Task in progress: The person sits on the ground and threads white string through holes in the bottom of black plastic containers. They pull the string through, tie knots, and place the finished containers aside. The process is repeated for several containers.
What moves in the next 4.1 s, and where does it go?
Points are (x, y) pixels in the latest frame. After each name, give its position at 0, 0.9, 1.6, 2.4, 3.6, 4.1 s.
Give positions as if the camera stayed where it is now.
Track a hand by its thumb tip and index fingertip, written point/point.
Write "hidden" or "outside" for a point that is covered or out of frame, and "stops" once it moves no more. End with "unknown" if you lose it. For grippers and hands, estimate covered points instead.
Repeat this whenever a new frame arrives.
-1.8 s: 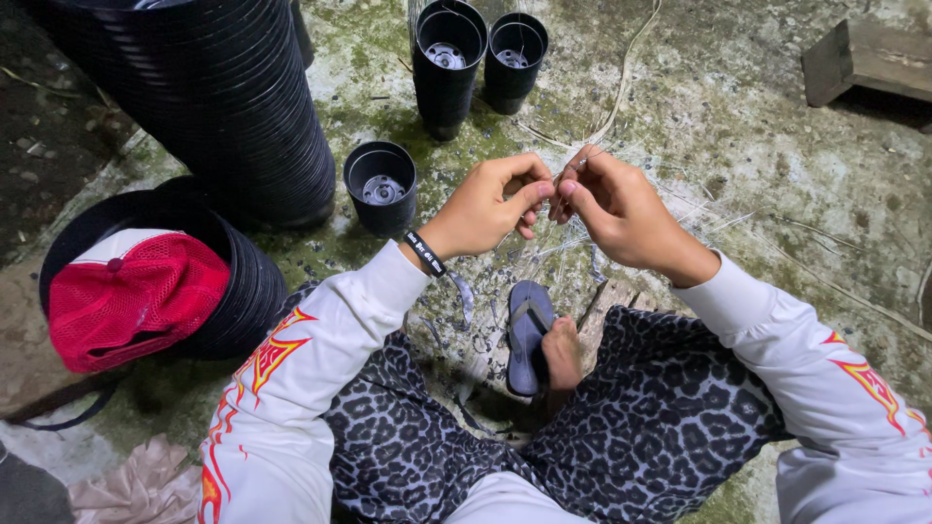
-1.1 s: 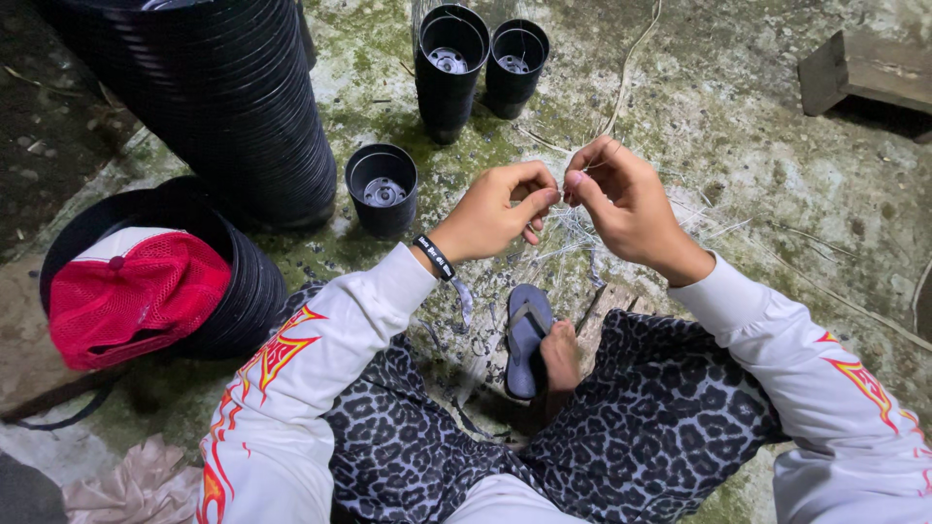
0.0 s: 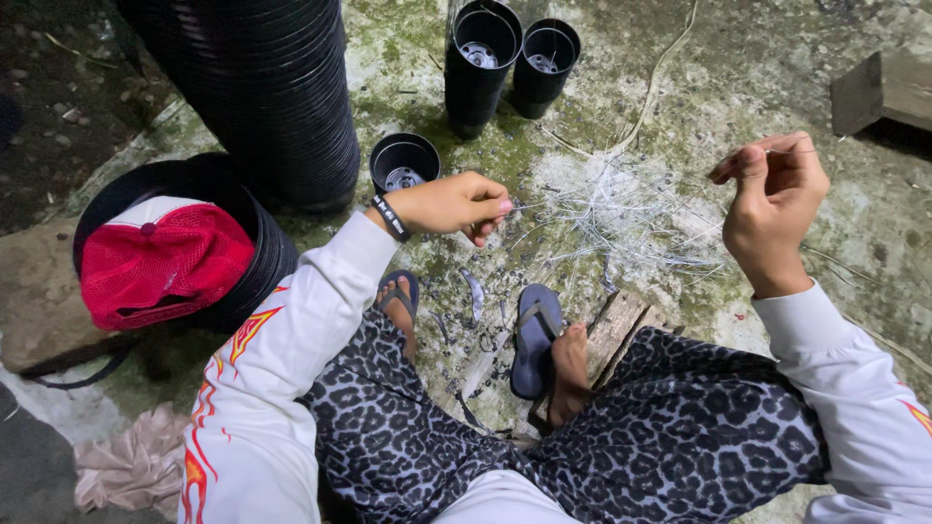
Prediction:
white three-strand wire hanger: (619, 186) (620, 199) (579, 178) (499, 138) (481, 128) (484, 131)
left hand: (511, 206)/(491, 226) (485, 214)/(477, 213) (575, 192)/(576, 158) (470, 76)/(474, 80) (449, 62)/(459, 69) (450, 64)/(459, 72)
right hand: (751, 142)/(751, 163) (723, 182)/(721, 195) (578, 163)/(584, 162) (573, 222)/(559, 248) (587, 225)/(610, 248) (582, 239)/(579, 263)

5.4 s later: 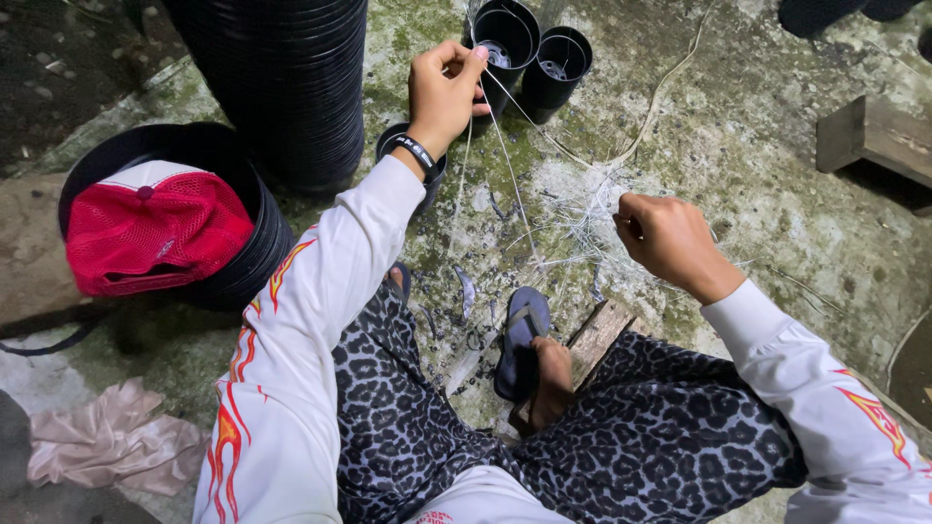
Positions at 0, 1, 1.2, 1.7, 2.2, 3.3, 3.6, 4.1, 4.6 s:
small black plastic pot: (396, 147) (416, 153) (418, 150) (539, 159) (588, 196) (589, 205) stops
white three-strand wire hanger: (498, 124) (654, 51) (678, 58) (728, 143) (693, 91) (463, 65) (446, 138) (552, 56) (525, 80)
left hand: (483, 49)/(483, 71) (425, 180)/(423, 181) (427, 173)/(425, 176) (479, 168)/(493, 161) (504, 194)/(526, 192) (504, 172)/(524, 172) (505, 176)/(527, 174) (515, 210)/(538, 212) (535, 239)/(555, 244)
right hand: (615, 224)/(625, 228) (694, 192)/(691, 201) (701, 189)/(699, 196) (736, 170)/(732, 175) (698, 179)/(692, 181) (704, 176)/(692, 182) (705, 172)/(694, 176) (657, 171)/(647, 178) (641, 178)/(625, 173)

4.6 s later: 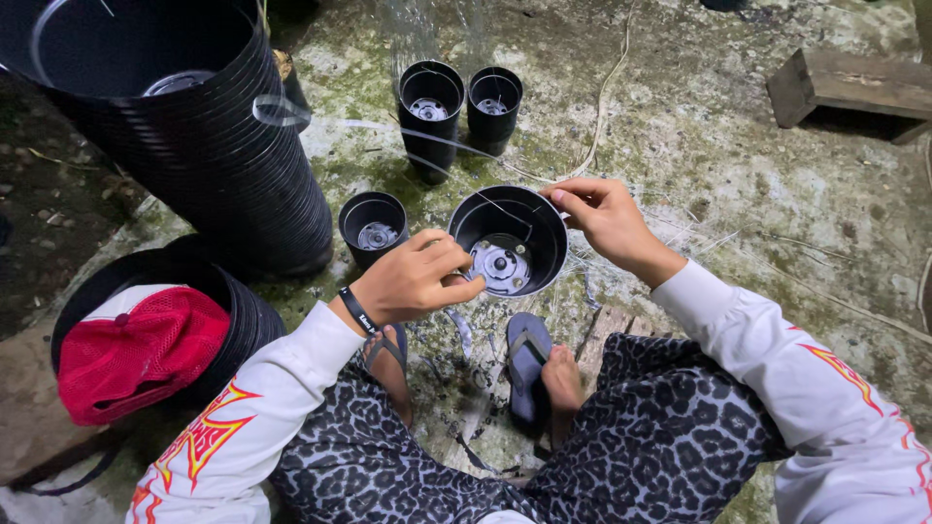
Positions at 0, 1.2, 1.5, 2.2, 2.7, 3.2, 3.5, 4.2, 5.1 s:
small black plastic pot: (507, 242) (516, 245) (514, 244) (517, 249) (512, 245) (509, 243) (508, 242) (516, 241) (543, 227)
white three-strand wire hanger: (422, 138) (574, 161) (576, 161) (614, 112) (590, 112) (545, 117) (561, 107) (559, 114) (590, 106)
left hand: (463, 283)/(480, 283) (480, 289)/(493, 286) (481, 289)/(490, 287) (477, 300)/(495, 297) (481, 298)/(496, 292) (486, 297)/(500, 292) (487, 297)/(500, 291) (484, 294)/(502, 290) (480, 277)/(467, 256)
right hand: (556, 196)/(542, 194) (562, 203)/(561, 203) (561, 202)/(557, 202) (555, 202)/(545, 204) (538, 227)/(535, 205) (520, 213)/(528, 205) (518, 206)/(528, 204) (529, 197)/(535, 198) (562, 183)/(571, 189)

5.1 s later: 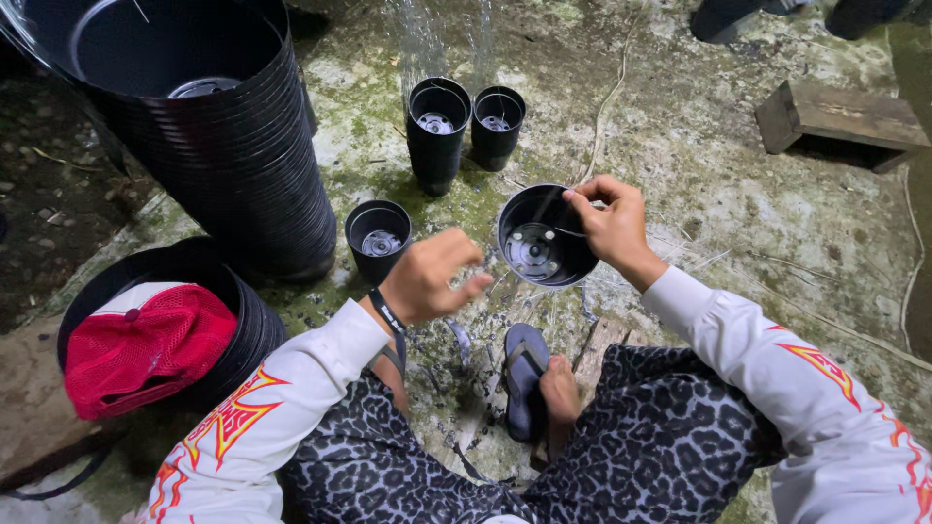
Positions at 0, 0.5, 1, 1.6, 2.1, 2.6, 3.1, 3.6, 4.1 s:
small black plastic pot: (549, 236) (552, 238) (553, 252) (564, 287) (561, 291) (561, 291) (557, 286) (557, 299) (559, 300)
white three-strand wire hanger: (597, 124) (611, 167) (663, 148) (628, 133) (634, 142) (637, 142) (617, 152) (604, 141) (574, 158)
left hand: (493, 279)/(481, 259) (490, 255)/(493, 233) (487, 249)/(494, 240) (510, 274)/(518, 263) (515, 276)/(522, 266) (517, 278)/(521, 268) (519, 286)/(519, 273) (513, 323)/(506, 300) (518, 341)/(516, 328)
right hand: (569, 195)/(577, 201) (574, 198)/(584, 204) (566, 210)/(573, 217) (560, 231)/(567, 240) (557, 235)/(565, 244) (556, 235)/(564, 243) (555, 233)/(562, 240) (544, 250)/(556, 253) (535, 254)/(544, 256)

